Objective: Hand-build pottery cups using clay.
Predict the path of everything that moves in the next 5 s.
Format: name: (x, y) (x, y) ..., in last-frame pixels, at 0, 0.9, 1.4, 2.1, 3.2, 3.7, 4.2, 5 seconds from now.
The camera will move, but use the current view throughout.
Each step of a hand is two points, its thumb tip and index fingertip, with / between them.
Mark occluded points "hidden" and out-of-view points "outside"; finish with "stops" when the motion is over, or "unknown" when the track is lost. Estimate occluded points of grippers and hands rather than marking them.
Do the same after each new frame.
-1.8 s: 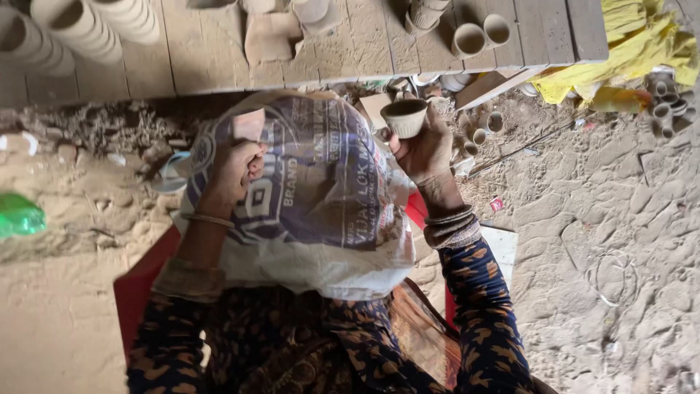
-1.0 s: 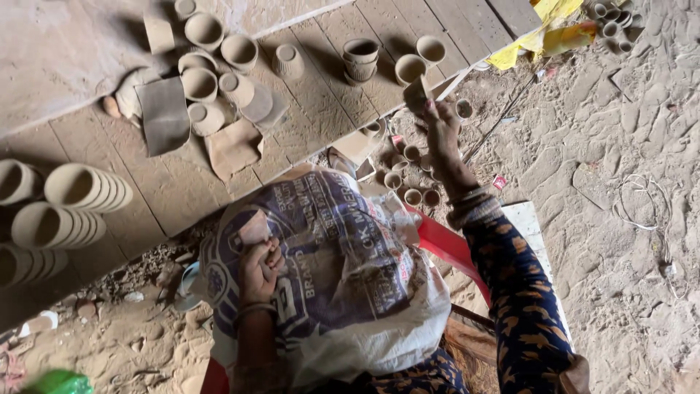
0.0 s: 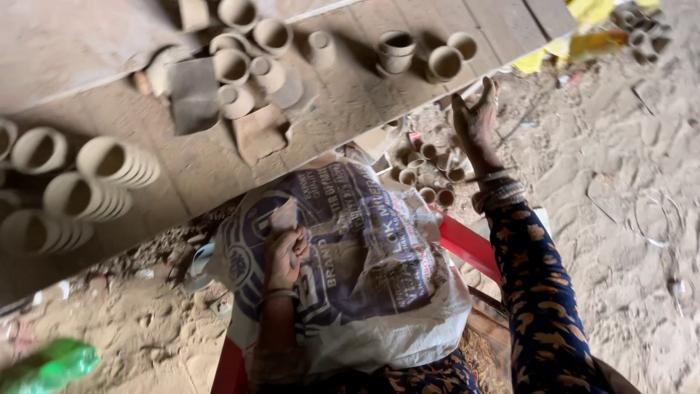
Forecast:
small ribbed clay cup: (268, 73) (273, 87) (275, 85) (365, 162) (375, 172) (365, 167) hidden hidden
pink and blue sandpaper scrap: (284, 216) (294, 224) (292, 228) (277, 217) (271, 90) stops
tan dusty sandpaper sheet: (261, 132) (261, 132) (261, 132) (261, 132) (254, 130) (254, 138) (330, 205) (322, 243)
left hand: (293, 232)/(292, 235) (298, 237)/(295, 244) (294, 240)/(295, 233) (286, 232)/(286, 220) (251, 135)/(230, 113) (222, 141)/(232, 131) (384, 247)/(390, 209) (364, 280)/(376, 260)
right hand: (455, 94)/(489, 74) (281, 104)/(287, 77) (283, 101)/(280, 68) (381, 129)/(338, 152) (402, 154)/(369, 161) (389, 146)/(360, 159) (320, 200)/(340, 188) (267, 225)/(279, 215)

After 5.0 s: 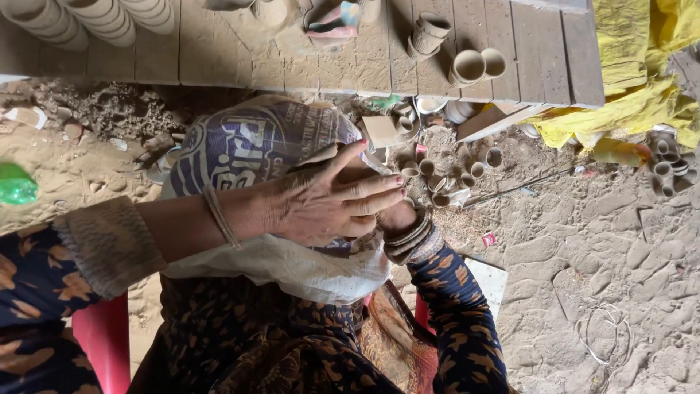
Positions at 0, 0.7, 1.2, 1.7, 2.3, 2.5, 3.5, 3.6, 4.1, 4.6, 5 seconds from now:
small ribbed clay cup: hidden hidden hidden hidden (320, 181) (322, 184) (330, 198) (342, 176) (373, 167) (348, 159) (342, 152)
tan dusty sandpaper sheet: (337, 166) (317, 164) (321, 154) (323, 145) (310, 176) (310, 176) (312, 176) (311, 176) (311, 145) (320, 179) (317, 180)
left hand: (360, 217)/(377, 203) (336, 151)/(339, 133) (368, 224)/(372, 210) (326, 141)/(343, 136) (324, 141)/(328, 144) (362, 195)/(363, 178) (325, 148)/(336, 150) (314, 160)/(323, 160) (354, 179)/(361, 163) (331, 201)/(330, 185) (333, 180)/(338, 177)
right hand: (281, 146)/(295, 143) (339, 155)/(339, 162) (342, 175)/(340, 174) (335, 163)/(332, 161) (318, 176)/(316, 160) (333, 177)/(331, 165) (325, 194)/(323, 174) (327, 197)/(330, 162) (382, 142)/(359, 142) (348, 159)/(334, 143) (337, 153)/(332, 143)

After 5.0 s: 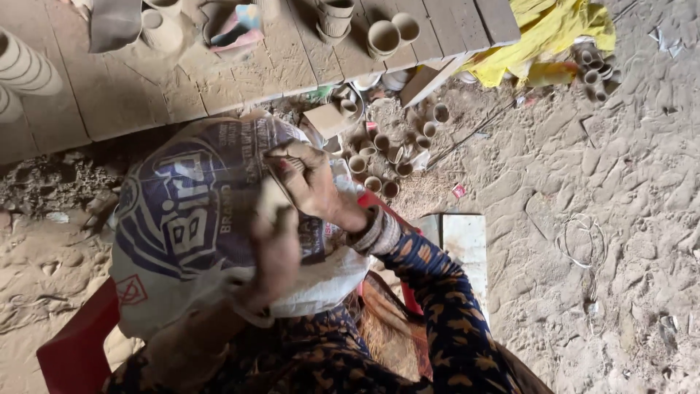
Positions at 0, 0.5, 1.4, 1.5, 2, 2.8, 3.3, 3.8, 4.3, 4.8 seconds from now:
small ribbed clay cup: (283, 166) (292, 172) (285, 189) (287, 185) (295, 181) (312, 193) (299, 178) (289, 192) (285, 185) (289, 194)
tan dusty sandpaper sheet: (272, 199) (284, 207) (251, 191) (267, 200) (289, 201) (303, 219) (283, 199) (284, 224) (269, 202) (270, 206)
left hand: (285, 196)/(290, 191) (297, 212)/(304, 199) (285, 207)/(286, 192) (291, 207)/(293, 192) (295, 201)/(295, 181) (308, 228)/(312, 211) (295, 207)/(296, 200) (298, 234)/(301, 222) (294, 206)/(298, 192) (300, 217)/(305, 198)
right hand: (278, 169)/(271, 161) (277, 174)/(277, 163) (284, 167)/(271, 175) (286, 169)/(278, 174) (291, 177)/(282, 165) (306, 176)/(297, 176) (297, 174)/(285, 168) (287, 184)/(279, 181) (289, 173)/(280, 172) (299, 164)/(282, 179)

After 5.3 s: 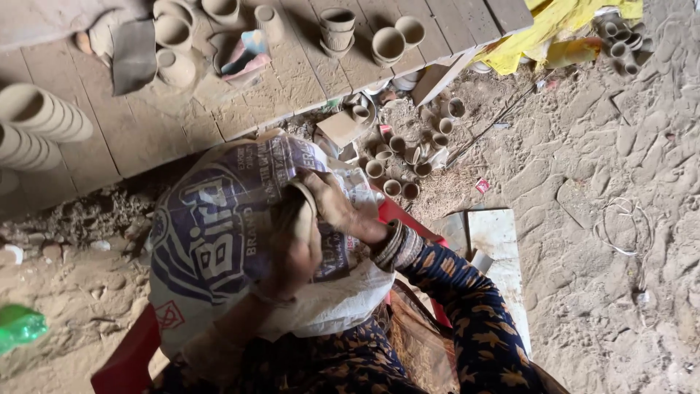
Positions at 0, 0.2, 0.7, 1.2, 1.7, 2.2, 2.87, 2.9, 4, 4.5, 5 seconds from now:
small ribbed clay cup: (303, 197) (302, 183) (312, 181) (315, 183) (316, 189) (284, 182) (352, 165) (353, 165) (325, 190) (334, 177) (331, 186)
tan dusty sandpaper sheet: (299, 220) (283, 206) (304, 220) (288, 200) (303, 226) (275, 172) (214, 190) (214, 189) (287, 172) (245, 173) (289, 183)
left hand: (308, 217)/(306, 195) (302, 210)/(311, 190) (318, 218)/(321, 205) (315, 202)/(318, 203) (320, 222)/(318, 208) (236, 168)/(251, 151) (191, 193)/(193, 157) (193, 193)/(195, 157) (309, 184)/(305, 156) (251, 197)/(252, 160) (307, 199)/(298, 162)
right hand: (307, 173)/(292, 176) (298, 183)/(290, 178) (312, 167)/(301, 163) (315, 176)/(302, 172) (316, 171)/(302, 177) (285, 181)/(289, 148) (364, 124)/(328, 142) (364, 125)/(327, 147) (322, 182)/(320, 168) (349, 157)/(327, 155) (336, 158)/(317, 169)

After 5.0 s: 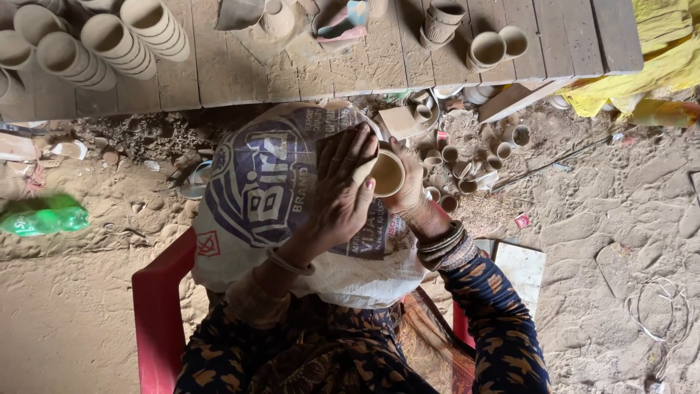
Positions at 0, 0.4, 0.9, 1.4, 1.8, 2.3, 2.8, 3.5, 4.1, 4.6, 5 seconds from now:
small ribbed clay cup: (383, 173) (382, 166) (381, 157) (368, 175) (357, 188) (343, 205) (333, 146) (342, 156) (353, 150) (345, 155) (338, 159)
tan dusty sandpaper sheet: (359, 156) (362, 170) (334, 160) (341, 170) (345, 176) (334, 189) (310, 158) (312, 165) (318, 144) (349, 163) (318, 154)
left hand: (370, 177)/(373, 139) (391, 177)/(403, 155) (334, 167)/(344, 138) (375, 217)/(387, 190) (346, 154)/(355, 142) (348, 154)/(368, 156) (293, 126)/(321, 99) (290, 143)/(322, 113) (325, 160)/(325, 120) (360, 165)/(355, 126) (298, 138)/(320, 114)
right hand: (398, 147)/(374, 152) (391, 154)/(376, 146) (403, 139)/(370, 141) (354, 202)/(352, 191) (357, 176)/(357, 172) (348, 189)/(345, 188) (346, 174)/(351, 131) (360, 177)/(352, 163) (362, 176)/(360, 162) (369, 178)/(365, 178) (353, 181)/(348, 166)

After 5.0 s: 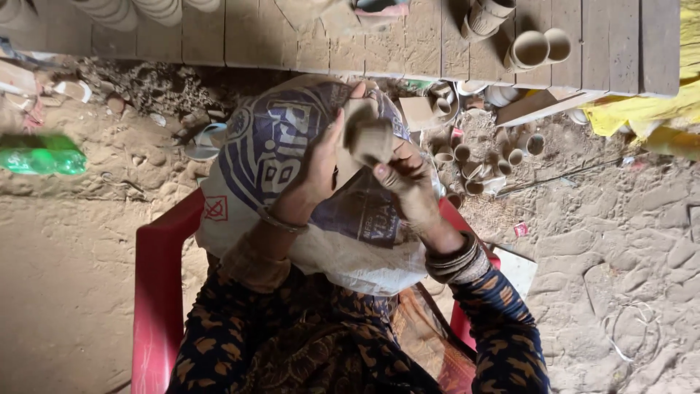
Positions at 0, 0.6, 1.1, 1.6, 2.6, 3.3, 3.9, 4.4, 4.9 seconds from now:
small ribbed clay cup: (371, 142) (379, 147) (375, 151) (372, 155) hidden (374, 155) (370, 161) (367, 166) (386, 162)
tan dusty sandpaper sheet: (352, 134) (352, 126) (378, 167) (355, 120) (366, 139) (342, 126) (377, 164) (356, 127) (368, 158)
left hand: (335, 113)/(362, 92) (344, 138)/(357, 101) (386, 159)/(372, 113) (353, 108)/(358, 84) (375, 143)/(375, 99) (323, 124)/(350, 89) (388, 161)/(387, 136) (340, 129)/(364, 102) (379, 166)/(380, 134)
right hand: (381, 167)/(380, 151) (382, 171)/(382, 155) (380, 174)/(379, 167) (382, 177)/(379, 170) (378, 181)/(378, 181) (382, 180)/(382, 166) (387, 182)/(383, 177) (376, 186)/(373, 175) (384, 174)/(379, 162)

